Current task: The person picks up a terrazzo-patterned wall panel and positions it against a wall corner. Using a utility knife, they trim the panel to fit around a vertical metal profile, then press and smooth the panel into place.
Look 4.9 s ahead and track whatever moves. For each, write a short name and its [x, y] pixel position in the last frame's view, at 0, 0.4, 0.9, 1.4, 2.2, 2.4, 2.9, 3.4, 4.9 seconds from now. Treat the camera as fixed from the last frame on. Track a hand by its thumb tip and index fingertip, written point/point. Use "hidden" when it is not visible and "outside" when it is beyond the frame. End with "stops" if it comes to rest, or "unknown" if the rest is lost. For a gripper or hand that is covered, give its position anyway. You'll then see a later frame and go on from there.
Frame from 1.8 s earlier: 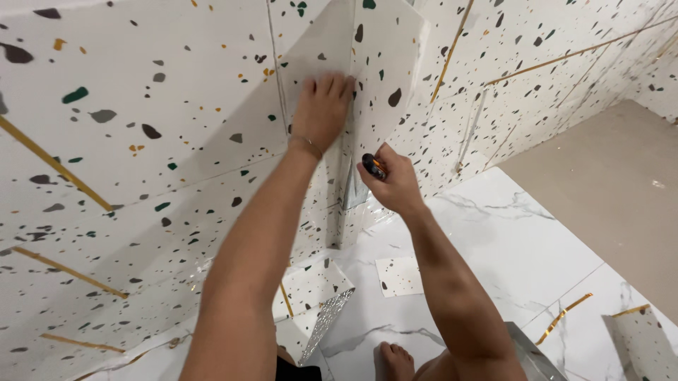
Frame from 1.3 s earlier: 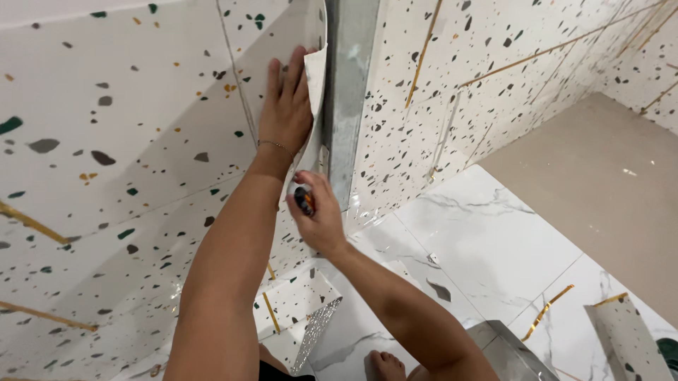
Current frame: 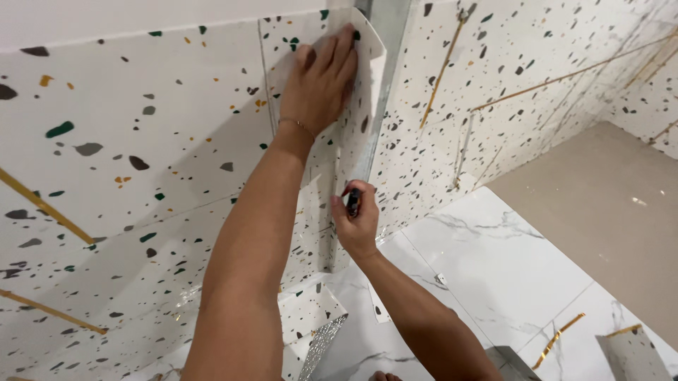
terrazzo-patterned wall panel: [358, 101] [359, 109] [383, 98] [378, 104] [380, 119] [381, 118] [377, 124] [380, 128] [389, 91]
orange and black utility knife: [353, 202] [366, 200] [422, 176] [424, 169] [407, 188] [398, 196] [351, 182] [337, 224] [439, 128]
left hand: [345, 79]/[350, 47] [337, 79]/[341, 54] [343, 114]/[352, 65] [338, 156]/[342, 104] [338, 153]/[343, 109] [340, 156]/[344, 109] [330, 142]/[340, 111] [326, 143]/[343, 111] [382, 59]/[361, 68]
right hand: [336, 197]/[348, 189] [349, 191]/[364, 189] [405, 168]/[414, 173] [408, 162]/[415, 170] [396, 179]/[418, 171] [387, 196]/[392, 197] [342, 188]/[344, 166] [335, 230]/[334, 209] [417, 127]/[426, 121]

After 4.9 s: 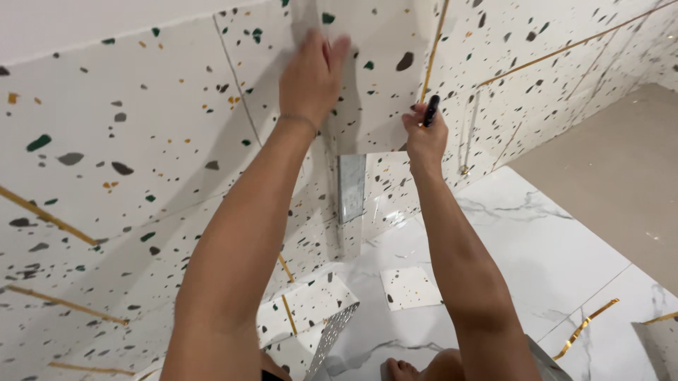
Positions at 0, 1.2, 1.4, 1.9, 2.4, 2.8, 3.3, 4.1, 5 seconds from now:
terrazzo-patterned wall panel: [366, 79] [368, 73] [357, 60] [349, 64] [347, 63] [347, 63] [341, 64] [347, 75] [349, 68]
orange and black utility knife: [429, 114] [429, 122] [395, 149] [354, 157] [367, 150] [367, 150] [374, 144] [360, 152] [365, 151]
left hand: [346, 47]/[327, 59] [364, 69]/[332, 42] [368, 103]/[371, 86] [364, 114]/[370, 97] [370, 117]/[367, 98] [370, 115]/[368, 97] [370, 117]/[369, 97] [332, 107]/[361, 82] [345, 121]/[367, 112]
right hand: [405, 115]/[414, 108] [414, 118]/[422, 111] [390, 145]/[388, 138] [346, 150]/[367, 130] [358, 147]/[372, 125] [358, 147]/[370, 125] [360, 142]/[368, 123] [353, 147]/[372, 126] [357, 153]/[369, 127]

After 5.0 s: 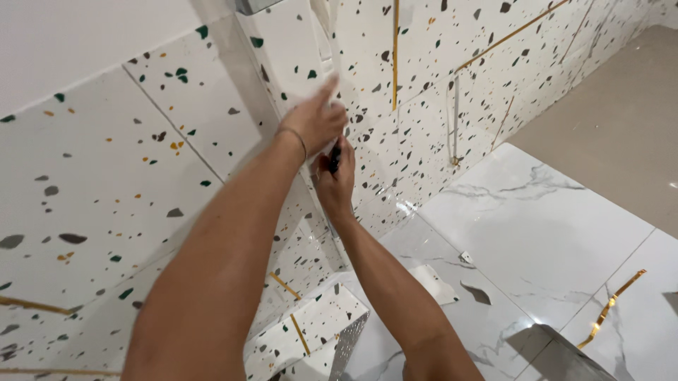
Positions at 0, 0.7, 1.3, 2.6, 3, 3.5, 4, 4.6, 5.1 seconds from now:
terrazzo-patterned wall panel: [299, 79] [290, 84] [298, 96] [293, 90] [292, 88] [294, 95] stops
orange and black utility knife: [334, 161] [338, 163] [336, 163] [357, 170] [354, 159] [350, 125] [366, 135] [375, 135] [350, 80]
left hand: [305, 135]/[328, 121] [309, 114]/[320, 99] [296, 66]/[306, 51] [296, 176]/[320, 130] [294, 177]/[332, 126] [254, 105]/[242, 76] [258, 111]/[241, 71] stops
right hand: [326, 165]/[334, 136] [326, 164]/[331, 134] [325, 168]/[328, 134] [347, 166]/[347, 140] [342, 147]/[347, 129] [334, 131]/[338, 129] [349, 138]/[356, 143] [352, 128]/[364, 120] [325, 70]/[333, 76]

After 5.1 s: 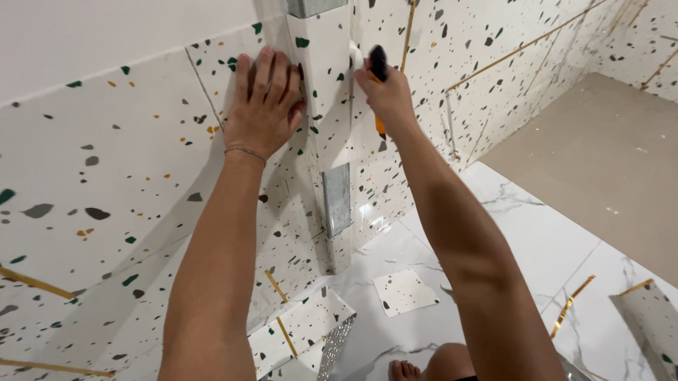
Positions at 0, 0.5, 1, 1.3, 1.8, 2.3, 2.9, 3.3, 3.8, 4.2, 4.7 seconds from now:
terrazzo-patterned wall panel: [331, 93] [331, 94] [326, 88] [325, 84] [307, 104] [302, 117] [319, 106] [321, 106] [323, 118] [332, 121] [320, 113]
orange and black utility knife: [379, 87] [394, 104] [388, 156] [387, 169] [367, 141] [363, 146] [381, 92] [378, 123] [382, 175] [398, 163] [357, 187]
left hand: [300, 109]/[294, 67] [295, 105]/[289, 68] [331, 126]/[346, 104] [350, 126]/[346, 101] [343, 123]/[341, 116] [342, 127]/[344, 114] [268, 97]/[272, 76] [281, 87]/[274, 48] [281, 87]/[272, 52] [282, 89]/[276, 54] [277, 87]/[276, 48]
right hand: [360, 75]/[364, 82] [372, 89]/[380, 96] [378, 134]/[382, 130] [379, 149]/[378, 148] [353, 139]/[357, 124] [351, 146]/[356, 140] [358, 97]/[361, 88] [352, 121]/[372, 126] [350, 168]/[374, 181] [367, 158]/[389, 172] [331, 179]/[356, 193]

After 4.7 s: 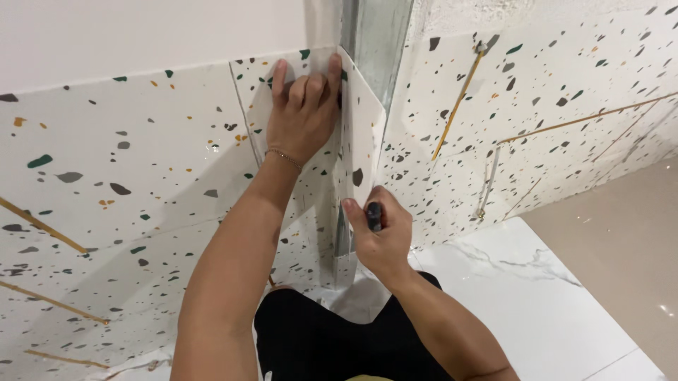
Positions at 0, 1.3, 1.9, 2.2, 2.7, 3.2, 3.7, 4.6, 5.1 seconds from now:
terrazzo-patterned wall panel: [358, 132] [373, 122] [368, 113] [369, 115] [369, 111] [363, 117] [365, 124] [301, 132] [307, 136]
orange and black utility knife: [374, 217] [440, 126] [435, 117] [432, 118] [436, 118] [424, 128] [433, 155] [272, 186] [271, 177]
left hand: [324, 93]/[332, 58] [343, 92]/[329, 50] [360, 125]/[337, 110] [361, 163]/[335, 165] [355, 187]/[333, 175] [343, 183]/[329, 177] [330, 179]/[328, 173] [284, 184]/[292, 178] [258, 174]/[263, 167]
right hand: [350, 202]/[372, 222] [412, 126]/[428, 137] [407, 118]/[420, 129] [406, 117]/[418, 126] [407, 117]/[418, 123] [400, 119]/[409, 120] [405, 154]/[421, 160] [272, 188]/[279, 182] [257, 172]/[274, 172]

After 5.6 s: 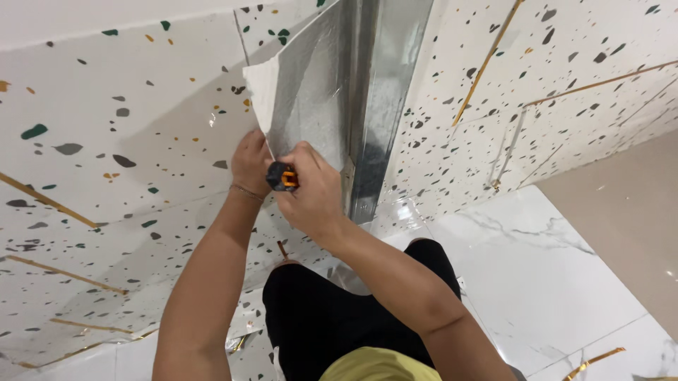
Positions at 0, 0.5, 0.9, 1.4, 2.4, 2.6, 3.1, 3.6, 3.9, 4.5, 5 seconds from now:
terrazzo-patterned wall panel: [305, 101] [313, 99] [308, 104] [315, 111] [378, 104] [391, 103] [382, 106] [382, 106] [382, 106] [393, 106] [389, 106]
orange and black utility knife: [283, 177] [293, 189] [292, 195] [306, 201] [404, 246] [428, 233] [433, 236] [314, 188] [300, 184] [323, 162] [323, 135]
left hand: [282, 150]/[274, 139] [294, 178]/[307, 173] [302, 180]/[312, 174] [315, 181]/[324, 176] [327, 145]/[347, 146] [324, 142]/[345, 145] [316, 159]/[328, 163] [296, 174]/[327, 172] [290, 163]/[315, 174] [323, 165]/[335, 148] [314, 152]/[311, 126]
right hand: [275, 172]/[286, 163] [294, 181]/[297, 162] [288, 195]/[291, 164] [306, 195]/[306, 171] [377, 228]/[403, 194] [420, 217]/[434, 202] [452, 220]/[437, 216] [345, 230]/[327, 198] [425, 188]/[447, 170] [418, 109]/[411, 98] [421, 100]/[411, 86]

